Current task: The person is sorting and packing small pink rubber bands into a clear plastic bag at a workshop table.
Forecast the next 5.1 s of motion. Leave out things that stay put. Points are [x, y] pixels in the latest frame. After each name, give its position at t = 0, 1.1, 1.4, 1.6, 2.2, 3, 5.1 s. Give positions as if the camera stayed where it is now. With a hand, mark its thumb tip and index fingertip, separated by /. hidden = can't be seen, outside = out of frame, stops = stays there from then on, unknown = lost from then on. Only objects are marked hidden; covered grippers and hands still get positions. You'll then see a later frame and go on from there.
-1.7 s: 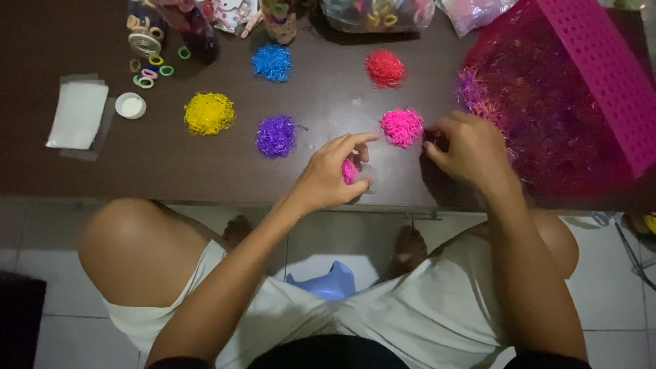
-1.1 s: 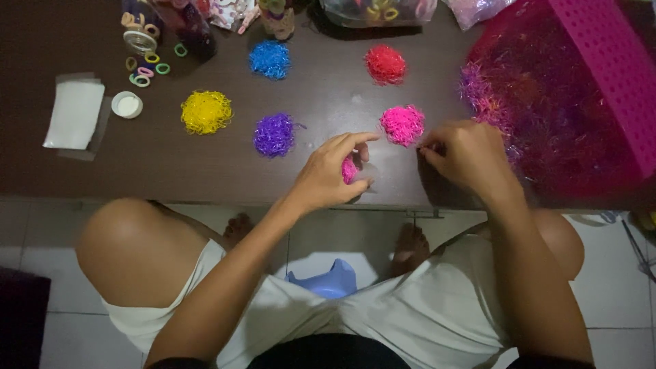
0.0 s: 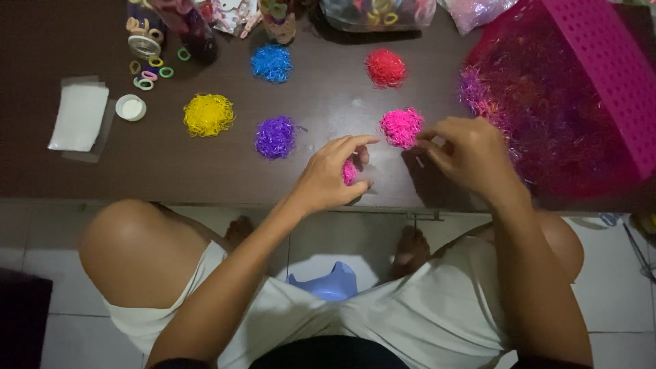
clear plastic bag of pink rubber bands: [354, 171] [355, 172] [355, 174] [354, 172] [328, 149] [330, 156] [341, 150]
left hand: [367, 186]/[376, 143] [366, 187]/[377, 144] [366, 186]/[378, 145] [363, 186]/[378, 144] [350, 152]/[342, 115] [353, 158]/[347, 126] [364, 162]/[360, 123]
right hand: [421, 145]/[421, 140] [403, 157]/[399, 152] [394, 160]/[392, 156] [385, 165]/[388, 167] [413, 143]/[419, 147] [377, 173]/[380, 182] [611, 360]/[614, 314]

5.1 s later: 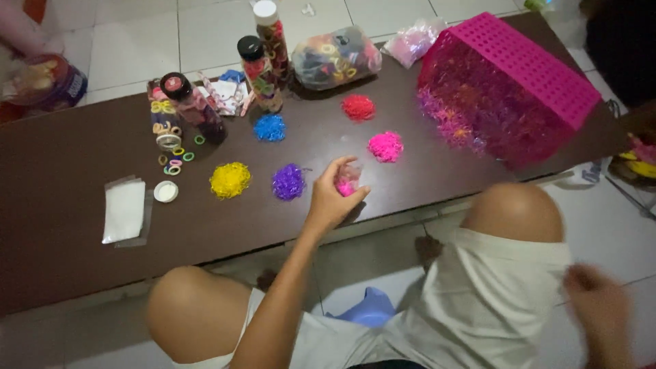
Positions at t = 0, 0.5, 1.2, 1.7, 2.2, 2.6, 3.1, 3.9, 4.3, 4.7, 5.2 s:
clear plastic bag of pink rubber bands: [347, 183] [351, 167] [354, 161] [359, 171] [359, 175] stops
left hand: [368, 189]/[357, 160] [367, 178]/[361, 144] [373, 168]/[363, 136] [373, 179]/[372, 146] [374, 178]/[372, 151] stops
right hand: [597, 294]/[587, 256] [430, 140]/[422, 123] [411, 153]/[418, 139] [411, 142]/[413, 140] [412, 144]/[412, 144] [407, 135]/[401, 136] [396, 141]/[387, 142] [403, 138]/[398, 136] [404, 136]/[402, 137] [410, 133]/[408, 135] [406, 140]/[404, 139]

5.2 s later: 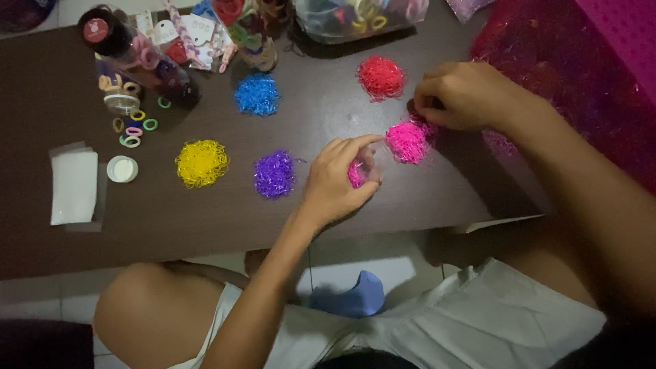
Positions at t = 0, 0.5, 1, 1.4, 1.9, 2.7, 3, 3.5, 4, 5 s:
clear plastic bag of pink rubber bands: [360, 172] [360, 172] [360, 172] [360, 171] [360, 172] [356, 166] [352, 162] [350, 163] [351, 165] [355, 166]
left hand: [379, 179]/[381, 140] [379, 177]/[382, 140] [381, 176]/[382, 141] [380, 176]/[383, 140] [376, 187]/[382, 136] [374, 180]/[371, 124] [372, 174]/[366, 121] [372, 175]/[365, 122] [373, 176]/[365, 124] [378, 180]/[372, 127]
right hand: [428, 113]/[425, 111] [434, 108]/[434, 108] [436, 97]/[425, 98] [436, 97]/[419, 94] [420, 111]/[418, 111] [419, 126]/[413, 121] [416, 124]/[405, 112] [421, 110]/[388, 119] [431, 102]/[417, 107] [448, 121]/[443, 115]

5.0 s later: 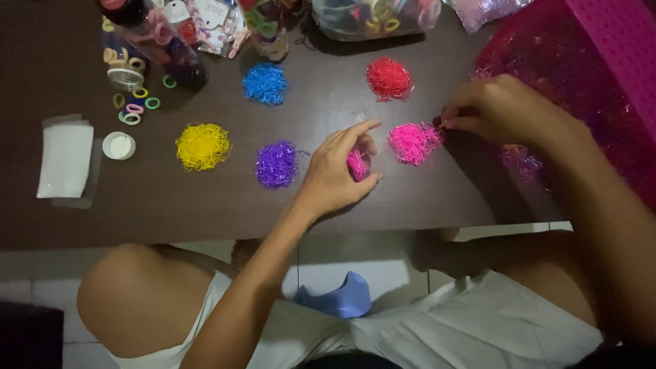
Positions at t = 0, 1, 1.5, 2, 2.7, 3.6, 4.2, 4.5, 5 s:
left hand: [381, 178]/[380, 125] [378, 181]/[376, 123] [383, 180]/[375, 124] [380, 186]/[377, 131] [372, 183]/[385, 128] stops
right hand: [451, 127]/[446, 121] [387, 134]/[377, 124] [375, 178]/[368, 167] [367, 190]/[358, 165] [454, 109]/[424, 105] [438, 143]/[442, 137] [443, 137]/[442, 130] [419, 143]/[422, 139] [390, 150]/[389, 145]

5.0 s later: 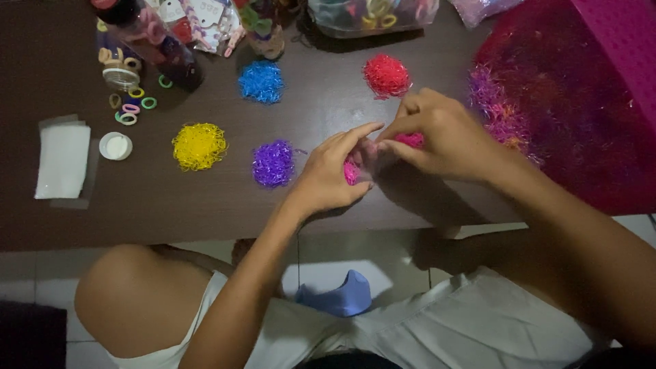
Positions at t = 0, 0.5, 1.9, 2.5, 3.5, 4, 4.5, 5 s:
clear plastic bag of pink rubber bands: [356, 169] [354, 168] [355, 170] [360, 171] [364, 145] stops
left hand: [366, 187]/[377, 125] [367, 188]/[378, 126] [368, 190]/[381, 132] [363, 185]/[380, 134] [356, 144]/[366, 129] [359, 146]/[363, 129] stops
right hand: [387, 148]/[386, 144] [379, 190]/[369, 175] [348, 168]/[348, 171] [375, 145]/[381, 178] [425, 141]/[383, 141] [409, 145]/[379, 133] [405, 148]/[374, 144] [406, 143]/[379, 132]

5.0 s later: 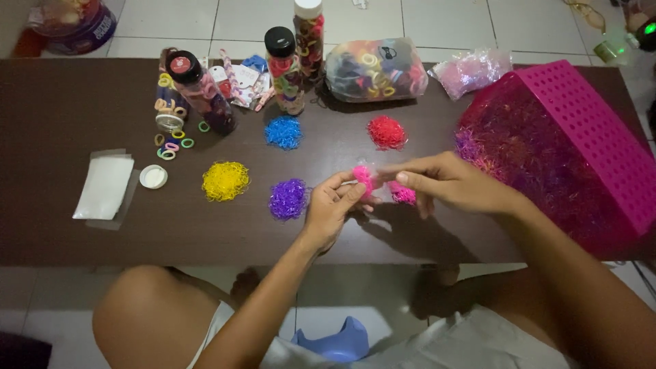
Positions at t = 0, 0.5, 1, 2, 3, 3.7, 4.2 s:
clear plastic bag of pink rubber bands: [366, 180] [364, 181] [364, 180] [360, 182] [358, 184] [358, 194] [355, 197]
right hand: [403, 179]/[381, 171] [403, 182]/[381, 174] [398, 185]/[375, 175] [398, 187]/[374, 177] [396, 185]/[373, 176] [384, 213]/[363, 190] [379, 214]/[358, 196]

